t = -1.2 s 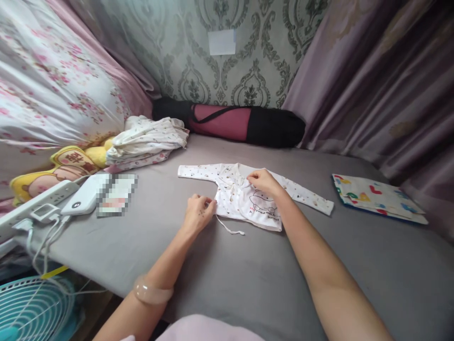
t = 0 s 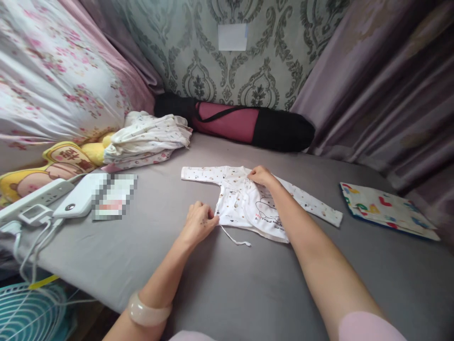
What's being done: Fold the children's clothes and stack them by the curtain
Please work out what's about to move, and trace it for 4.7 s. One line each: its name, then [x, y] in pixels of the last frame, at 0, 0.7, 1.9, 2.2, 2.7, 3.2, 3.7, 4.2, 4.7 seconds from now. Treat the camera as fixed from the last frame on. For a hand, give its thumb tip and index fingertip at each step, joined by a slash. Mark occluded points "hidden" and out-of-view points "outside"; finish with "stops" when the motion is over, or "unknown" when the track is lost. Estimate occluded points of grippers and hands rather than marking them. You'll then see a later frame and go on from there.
left hand: [215, 217]/[212, 221] [251, 191]/[248, 193] [245, 192]/[247, 186] [262, 208]/[265, 200] [284, 204]/[283, 204] [297, 202]/[296, 202] [300, 200]/[296, 201] [259, 220]/[262, 204] [216, 213]/[211, 218]
right hand: [250, 178]/[250, 180] [256, 185]/[255, 184] [262, 182]/[258, 175] [267, 210]/[266, 197] [291, 246]/[283, 241] [291, 247]/[280, 243] [289, 247]/[283, 249] [264, 211]/[272, 198] [250, 229]/[249, 210]

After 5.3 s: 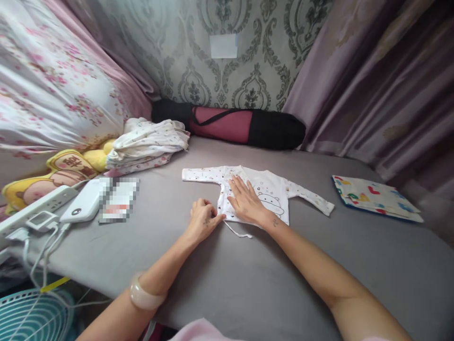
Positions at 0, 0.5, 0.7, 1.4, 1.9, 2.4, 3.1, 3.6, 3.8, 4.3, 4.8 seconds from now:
left hand: [224, 216]/[217, 218] [223, 216]/[218, 219] [222, 215]/[217, 219] [222, 215]/[217, 219] [222, 214]/[217, 219] [222, 214]/[218, 219] [221, 215]/[216, 219] [229, 203]/[224, 203] [260, 189]/[262, 188] [290, 190]/[288, 182] [292, 193]/[288, 181]
right hand: [231, 199]/[231, 183] [221, 179]/[227, 171] [222, 175]/[229, 167] [260, 178]/[269, 172] [269, 172]/[267, 174] [258, 173]/[266, 167] [295, 180]/[293, 176] [327, 206]/[324, 205] [330, 194]/[328, 193] [340, 187]/[338, 187] [337, 175]/[334, 177]

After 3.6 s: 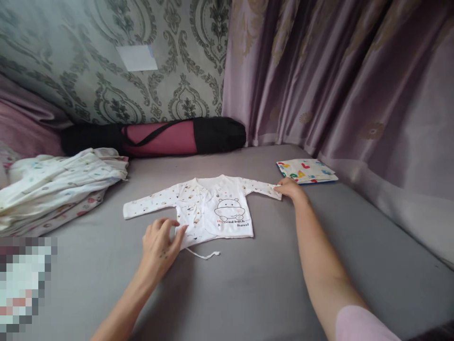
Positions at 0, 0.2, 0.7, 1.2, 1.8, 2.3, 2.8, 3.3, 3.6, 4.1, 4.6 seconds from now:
left hand: [184, 226]/[180, 227] [213, 198]/[216, 196] [245, 187]/[242, 179] [247, 189]/[242, 178] [220, 182]/[221, 176] [197, 186]/[199, 185] [201, 190]/[201, 183] [196, 188]/[199, 183] [196, 189]/[197, 184] [197, 190]/[201, 185] [198, 192]/[201, 186]
right hand: [277, 190]/[275, 190] [276, 179]/[275, 178] [280, 171]/[280, 171] [275, 162]/[274, 165] [232, 164]/[233, 166] [209, 175]/[209, 177] [246, 169]/[242, 168] [243, 177]/[239, 176] [229, 183]/[223, 179] [214, 192]/[221, 182] [229, 189]/[235, 179]

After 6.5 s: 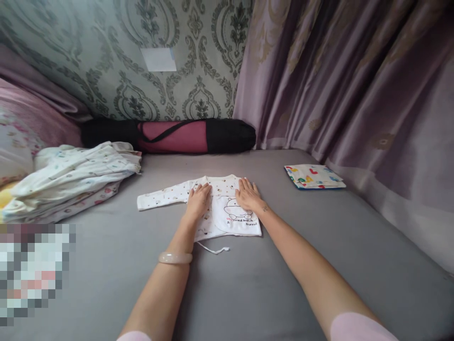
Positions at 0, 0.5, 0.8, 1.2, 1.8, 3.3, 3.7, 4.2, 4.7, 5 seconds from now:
left hand: [209, 192]/[213, 188] [192, 184]/[194, 179] [141, 193]/[137, 193] [148, 196]/[142, 200] [140, 186]/[140, 189] [199, 178]/[204, 176] [194, 195]/[197, 180] [195, 192]/[198, 182] [211, 185]/[210, 180] [209, 189]/[208, 183]
right hand: [237, 190]/[241, 180] [243, 182]/[246, 179] [218, 188]/[219, 178] [184, 191]/[187, 182] [179, 194]/[183, 183] [222, 183]/[222, 178] [231, 181]/[229, 175] [236, 182]/[232, 176] [205, 200]/[202, 186] [212, 194]/[211, 183]

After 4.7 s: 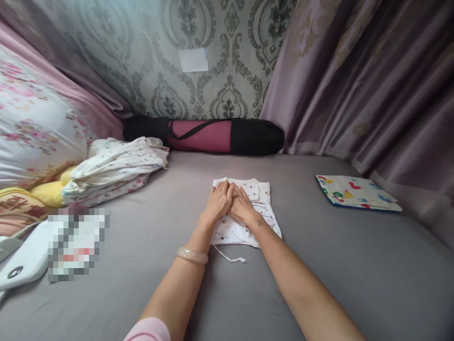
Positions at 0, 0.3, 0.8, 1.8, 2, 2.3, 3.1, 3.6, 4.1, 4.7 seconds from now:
white patterned baby shirt: [243, 212] [243, 212] [243, 212] [243, 212] [243, 212] [242, 216] [242, 214] [241, 215] [242, 213] [242, 227]
left hand: [232, 188]/[230, 183] [229, 191]/[228, 185] [229, 193]/[222, 185] [221, 192]/[221, 187] [220, 206]/[220, 198] [221, 240]/[218, 234] [212, 248]/[218, 242] [210, 247]/[214, 246] [207, 240]/[215, 235] [200, 266]/[213, 260]
right hand: [224, 203]/[222, 187] [231, 198]/[231, 186] [240, 194]/[245, 185] [270, 202]/[271, 193] [280, 214]/[276, 202] [247, 257]/[244, 255] [253, 242]/[245, 243] [285, 255]/[273, 251] [284, 245]/[268, 236] [293, 271]/[277, 267]

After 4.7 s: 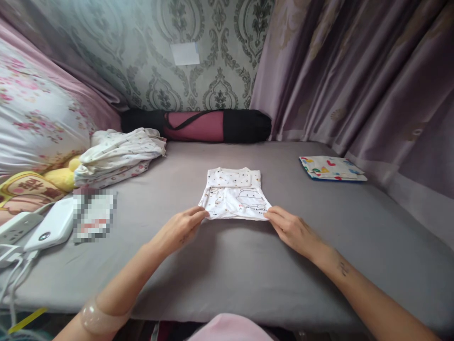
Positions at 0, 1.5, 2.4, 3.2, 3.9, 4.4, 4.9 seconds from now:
left hand: [201, 221]/[211, 218] [210, 176]/[215, 174] [203, 186]/[199, 192] [205, 182]/[205, 182] [225, 186]/[224, 177] [221, 186]/[222, 178] [218, 185]/[221, 182]
right hand: [274, 221]/[262, 221] [259, 178]/[256, 177] [264, 190]/[266, 195] [264, 184]/[262, 184] [235, 188]/[233, 178] [247, 187]/[245, 178] [251, 183]/[251, 172]

